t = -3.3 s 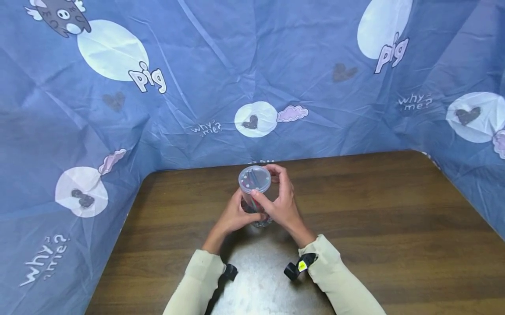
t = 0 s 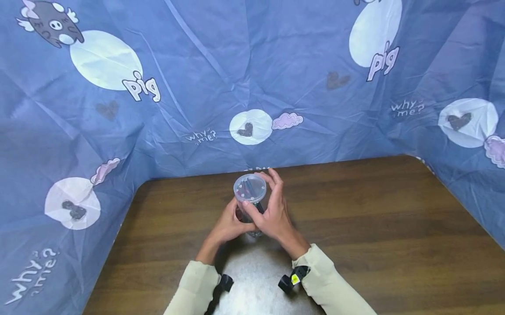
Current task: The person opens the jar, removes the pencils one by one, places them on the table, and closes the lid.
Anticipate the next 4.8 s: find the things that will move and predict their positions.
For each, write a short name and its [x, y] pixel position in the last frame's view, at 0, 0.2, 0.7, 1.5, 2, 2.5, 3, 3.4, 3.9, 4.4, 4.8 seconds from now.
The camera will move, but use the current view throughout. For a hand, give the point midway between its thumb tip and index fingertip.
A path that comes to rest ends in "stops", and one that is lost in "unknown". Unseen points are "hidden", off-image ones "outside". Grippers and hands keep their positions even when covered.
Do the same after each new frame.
clear round plastic lid: [249, 188] [250, 188] [249, 188] [250, 188] [249, 186] [249, 182] [255, 182] [275, 191] [283, 202] [284, 224] [279, 233]
right hand: [255, 184] [255, 184] [250, 188] [250, 188] [252, 185] [253, 182] [259, 182] [276, 191] [285, 202] [285, 221] [279, 229]

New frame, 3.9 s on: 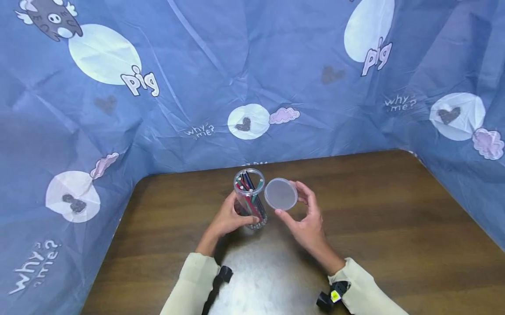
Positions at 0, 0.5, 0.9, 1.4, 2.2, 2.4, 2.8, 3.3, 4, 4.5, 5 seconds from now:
clear round plastic lid: [281, 194] [282, 216] [277, 225] [272, 228] stops
right hand: [283, 195] [282, 213] [277, 222] [273, 225] [271, 226] [273, 219] [279, 201] [277, 189] [254, 185] [246, 181] [242, 188]

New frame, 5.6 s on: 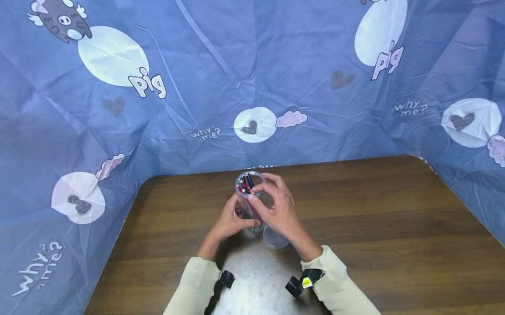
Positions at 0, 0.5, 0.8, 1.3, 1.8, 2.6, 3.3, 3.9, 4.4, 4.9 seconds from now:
red striped pencil: hidden hidden hidden hidden [255, 199] [256, 197] [257, 196] [255, 195] [257, 190] [261, 185]
right hand: [248, 193] [248, 193] [248, 192] [247, 191] [252, 183] [256, 181] [256, 184] [254, 181] [259, 175] [265, 171]

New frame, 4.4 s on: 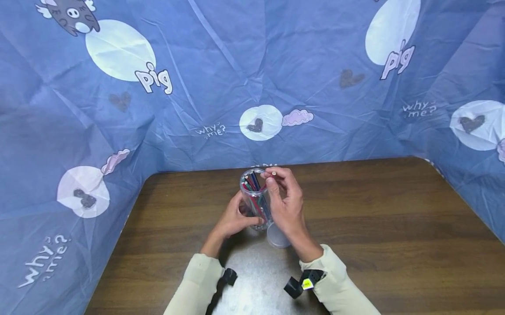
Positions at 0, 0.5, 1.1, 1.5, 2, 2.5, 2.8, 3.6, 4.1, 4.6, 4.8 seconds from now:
red striped pencil: [263, 188] [268, 183] [271, 174] [286, 162] [296, 175] [305, 200] [315, 215] [315, 227] [314, 230] [311, 233] [308, 234]
right hand: [265, 173] [272, 170] [278, 158] [294, 148] [302, 158] [305, 177] [314, 187] [306, 195] [303, 196] [299, 201] [298, 203]

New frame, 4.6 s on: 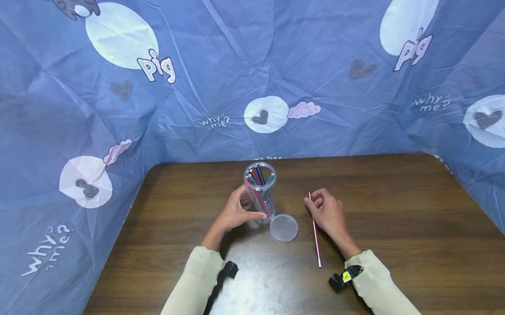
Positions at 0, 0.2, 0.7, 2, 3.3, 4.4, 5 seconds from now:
right hand: [304, 196] [302, 198] [303, 201] [302, 203] [276, 172] [253, 175] [251, 175]

